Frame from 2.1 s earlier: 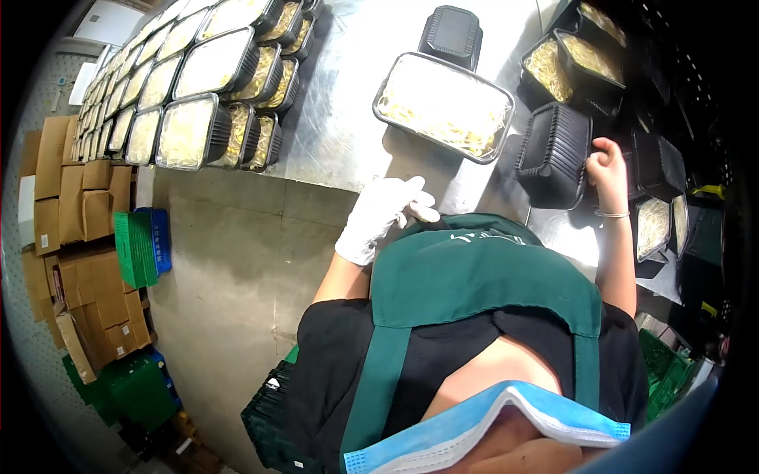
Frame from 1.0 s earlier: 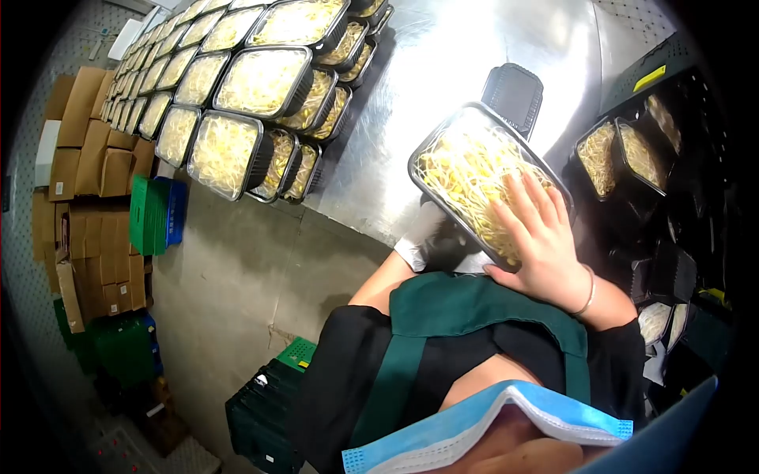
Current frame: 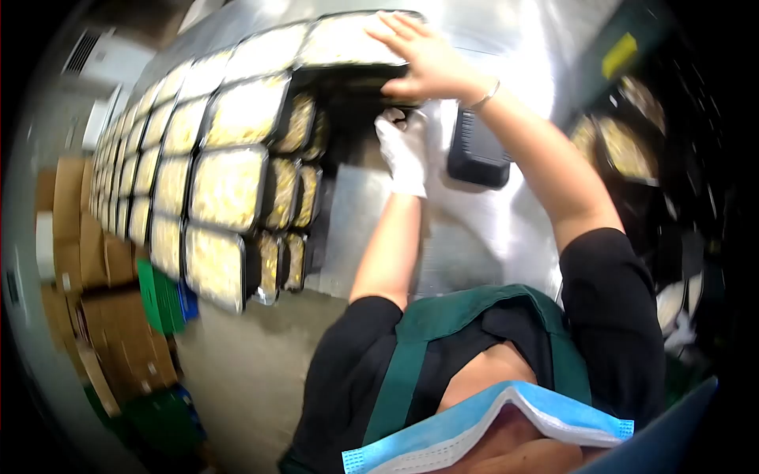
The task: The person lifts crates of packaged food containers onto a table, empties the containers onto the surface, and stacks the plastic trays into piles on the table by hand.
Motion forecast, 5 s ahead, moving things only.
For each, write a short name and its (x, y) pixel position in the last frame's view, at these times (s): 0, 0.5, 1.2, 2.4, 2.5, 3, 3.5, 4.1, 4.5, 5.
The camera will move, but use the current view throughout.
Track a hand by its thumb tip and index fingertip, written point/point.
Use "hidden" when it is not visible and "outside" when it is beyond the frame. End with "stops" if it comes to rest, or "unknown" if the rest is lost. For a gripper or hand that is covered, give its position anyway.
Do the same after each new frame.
black tray of bean sprouts: (359, 83) (416, 60) stops
black tray of bean sprouts: (479, 148) (486, 171) hidden (416, 147) (416, 147) (416, 147) hidden hidden hidden hidden
black tray of bean sprouts: (625, 150) (626, 156) (425, 247) (405, 132) (405, 132) (405, 132) hidden hidden hidden hidden
black tray of bean sprouts: hidden hidden hidden (578, 161) (571, 171) (559, 182) (495, 262) (409, 222) (412, 213) (412, 213)
black tray of bean sprouts: hidden hidden hidden (622, 203) (622, 203) (627, 203) (530, 241) (366, 222) (399, 221) (399, 221)
black tray of bean sprouts: hidden (678, 254) (678, 254) (678, 254) (678, 254) (678, 254) (678, 254) (678, 257) (680, 237) (680, 253)
left hand: (425, 113)/(408, 105) (482, 175)/(485, 153) (422, 273)/(423, 257) (496, 247)/(500, 246) (537, 253)/(529, 222) (606, 227)/(598, 200) (505, 285)/(504, 278) (357, 243)/(363, 230) (451, 290)/(456, 295) (579, 325)/(579, 318)
right hand: (395, 84)/(376, 34) (620, 164)/(627, 156) (512, 262)/(486, 263) (581, 202)/(598, 175) (572, 216)/(581, 197) (603, 213)/(606, 190) (564, 259)/(559, 242) (672, 257)/(693, 251) (676, 226)/(697, 238) (700, 273)/(707, 262)

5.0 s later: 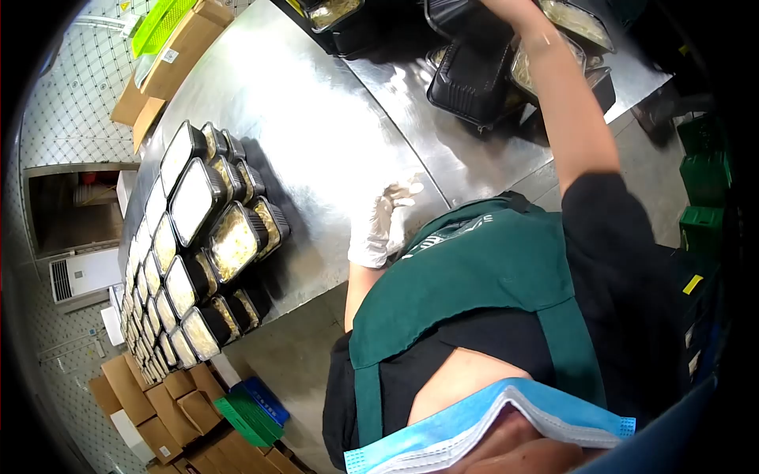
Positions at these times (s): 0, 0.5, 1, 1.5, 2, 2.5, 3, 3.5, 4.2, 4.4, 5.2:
black tray of bean sprouts: (465, 14) (255, 248) (210, 254) stops
black tray of bean sprouts: (472, 83) (466, 67) (413, 114) (402, 181) (344, 229) (294, 275) stops
black tray of bean sprouts: (546, 65) (546, 65) (546, 65) (494, 65) (283, 302) (264, 287) stops
black tray of bean sprouts: hidden hidden hidden (473, 80) (473, 80) (473, 80) (473, 80) (477, 109) hidden hidden hidden
black tray of bean sprouts: hidden (584, 99) (584, 99) (584, 99) (584, 99) (584, 99) (591, 105) (461, 73) (236, 297) (264, 281) (318, 192)
left hand: (382, 183)/(400, 176) (245, 268)/(242, 253) (323, 235)/(343, 234) (384, 208)/(386, 200) (296, 319)/(298, 308) (237, 264)/(207, 262) (458, 104)/(458, 115) (435, 96)/(432, 92) (282, 258)/(288, 251) (306, 179)/(311, 176) (421, 153)/(422, 145)
right hand: outside (442, 103)/(425, 59) (455, 85)/(450, 66) (526, 115)/(511, 122) (295, 283)/(314, 290) (459, 147)/(459, 143) (604, 96)/(619, 91) (492, 28)/(470, 22) (607, 147)/(605, 147) (595, 176)/(593, 175) (582, 375)/(578, 378)

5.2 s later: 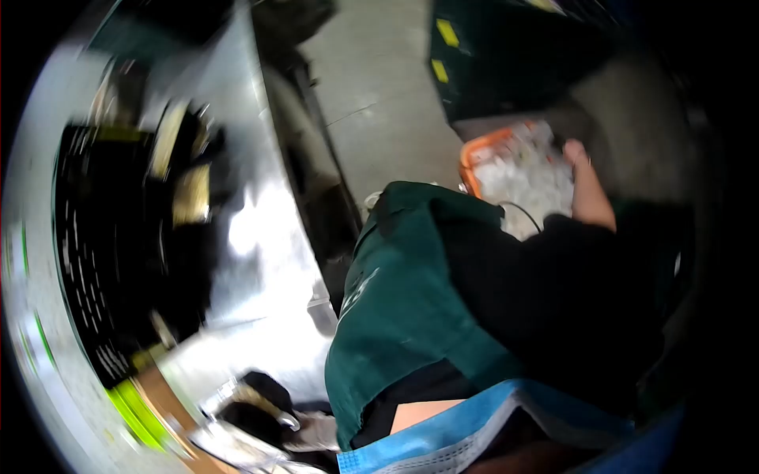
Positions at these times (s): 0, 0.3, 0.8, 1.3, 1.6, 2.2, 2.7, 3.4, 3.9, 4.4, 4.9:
black tray of bean sprouts: (249, 421) (310, 453) outside (262, 380) (253, 364) (257, 346) (269, 338) (279, 332) hidden hidden hidden
black tray of bean sprouts: (192, 196) (192, 196) (192, 196) (192, 196) (197, 199) (216, 232) (204, 294) (209, 264) (263, 354) (258, 357) (250, 391)
black tray of bean sprouts: (169, 140) (169, 140) (169, 140) (169, 140) (169, 140) (169, 140) (169, 140) (169, 140) (163, 155) (168, 196) (232, 387)
left hand: (245, 342)/(243, 335) (327, 450)/(320, 444) outside (306, 389)/(310, 370) (267, 359)/(269, 344) (284, 375)/(286, 366) (283, 372)/(285, 369) (261, 375)/(261, 375) (287, 354)/(290, 348) (287, 342)/(287, 331) (268, 376)/(265, 367)
right hand: (550, 137)/(554, 141) (310, 154)/(298, 155) (277, 453)/(279, 452) (209, 233)/(221, 237) (206, 176)/(209, 179) (196, 223)/(197, 222) (277, 367)/(257, 372) (202, 223)/(207, 229) (172, 161)/(163, 149) (167, 154)/(169, 161) (205, 377)/(207, 373)

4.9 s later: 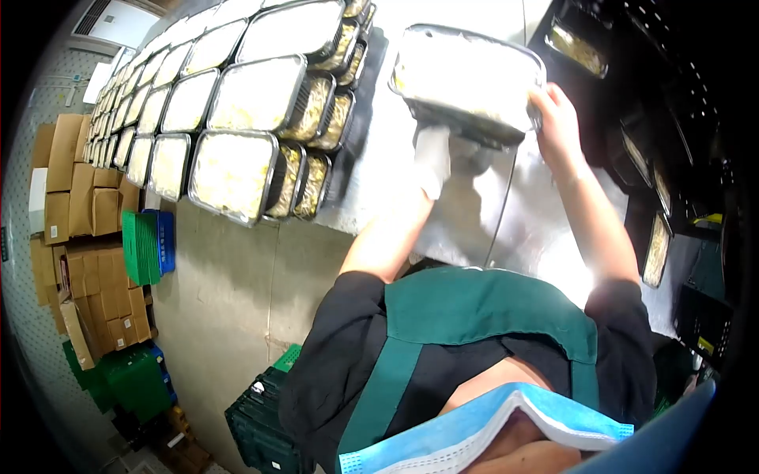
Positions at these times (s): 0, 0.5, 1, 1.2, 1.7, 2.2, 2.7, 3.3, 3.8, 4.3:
black tray of bean sprouts: (463, 124) (452, 18) (460, 20) (460, 20) hidden hidden hidden hidden hidden hidden
black tray of bean sprouts: (467, 78) outside stops
black tray of bean sprouts: (576, 49) (581, 51) (554, 186) (551, 212) (536, 215) (548, 228) hidden hidden (436, 150) (475, 95)
black tray of bean sprouts: hidden (638, 159) (638, 159) (634, 161) (631, 165) (607, 209) (574, 219) (548, 219) (447, 135) (455, 72)
black tray of bean sprouts: (656, 250) (656, 250) (656, 250) (656, 250) (656, 250) (656, 250) (654, 250) (633, 231) (442, 75) (395, 30)
left hand: (444, 126)/(454, 127) (449, 50)/(456, 61) (525, 190)/(522, 186) (529, 229)/(532, 239) (518, 232)/(520, 238) (526, 264)/(522, 284) (554, 216)/(545, 224) (515, 256)/(514, 269) (426, 139)/(443, 138) (577, 245)/(558, 236)
right hand: (528, 87)/(530, 96) (551, 52)/(557, 29) (626, 183)/(619, 184) (646, 182)/(641, 182) (628, 181)/(624, 179) (633, 247)/(630, 257) (653, 273)/(653, 280) (645, 292)/(645, 277) (508, 98)/(510, 107) (661, 295)/(670, 308)

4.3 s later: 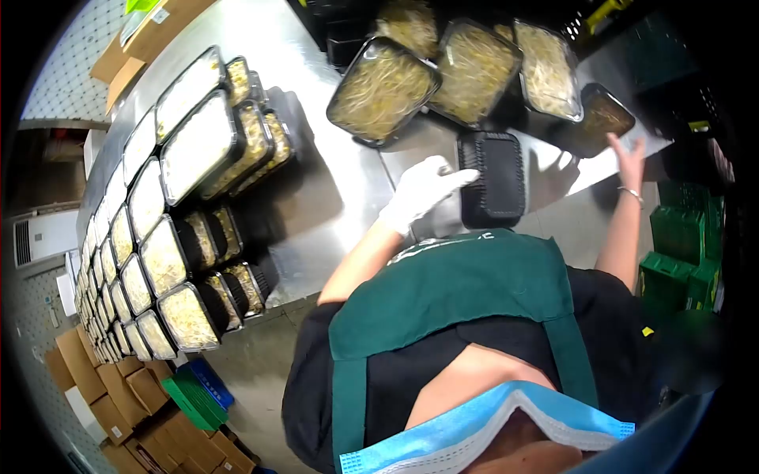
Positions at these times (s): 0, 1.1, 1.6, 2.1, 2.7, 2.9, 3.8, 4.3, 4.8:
black tray of bean sprouts: (491, 178) (403, 226) (366, 263) (348, 275) (348, 275) (348, 275) (348, 275) hidden hidden
black tray of bean sprouts: (596, 120) (609, 115) (349, 246) (324, 246) (341, 271) (280, 260) (280, 204) hidden hidden
black tray of bean sprouts: (382, 89) (382, 89) (363, 148) (405, 87) (341, 221) (274, 210) (214, 213) stops
black tray of bean sprouts: (473, 73) (473, 73) (473, 73) (473, 73) (473, 73) (473, 73) (458, 188) (392, 220) (325, 254)
black tray of bean sprouts: (548, 71) (548, 71) (548, 71) (548, 71) (548, 71) (548, 71) (550, 79) (425, 236) (275, 280)
black tray of bean sprouts: hidden hidden hidden hidden hidden hidden hidden (542, 94) (519, 72)
left hand: (462, 174)/(448, 177) (428, 267)/(365, 222) (351, 286)/(369, 277) (313, 280)/(333, 280) (358, 262)/(367, 258) (311, 250)/(319, 246) (449, 198)/(449, 198) (412, 260)/(416, 249) (297, 298)/(308, 291)
right hand: (612, 129)/(633, 132) (640, 146)/(630, 128) (361, 188)/(367, 164) (454, 109)/(420, 93) (391, 223)/(383, 181) (301, 193)/(306, 153) (561, 121)/(553, 126) (480, 207)/(482, 215) (539, 96)/(528, 107)

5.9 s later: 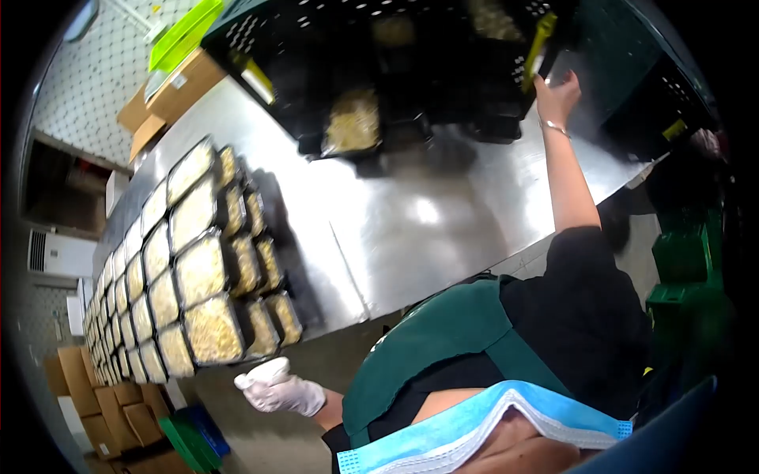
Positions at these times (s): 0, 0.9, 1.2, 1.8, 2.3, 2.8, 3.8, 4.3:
black tray of bean sprouts: hidden (403, 68) (433, 65) (438, 77) (364, 244) (354, 237) (335, 225) (280, 168)
black tray of bean sprouts: hidden (580, 194) (580, 194) (562, 179) (584, 173) (373, 236) (331, 206) (272, 149)
black tray of bean sprouts: (352, 122) (352, 122) (352, 122) (352, 122) (352, 122) (471, 200) (331, 166) (255, 124)
dark perforated plastic crate: (385, 53) (481, 51) (473, 53) stops
left hand: (255, 367)/(276, 359) (385, 52)/(340, 72) (451, 84)/(421, 40) (449, 93)/(413, 66) (378, 286)/(393, 283) (358, 266)/(361, 252) (329, 222)/(333, 214) (305, 157)/(315, 158)
right hand: (532, 73)/(560, 71) (608, 75)/(607, 78) (615, 106)/(618, 101) (587, 175)/(566, 150) (602, 183)/(580, 145) (433, 195)/(436, 194) (356, 153)/(363, 157) (326, 123)/(327, 114)

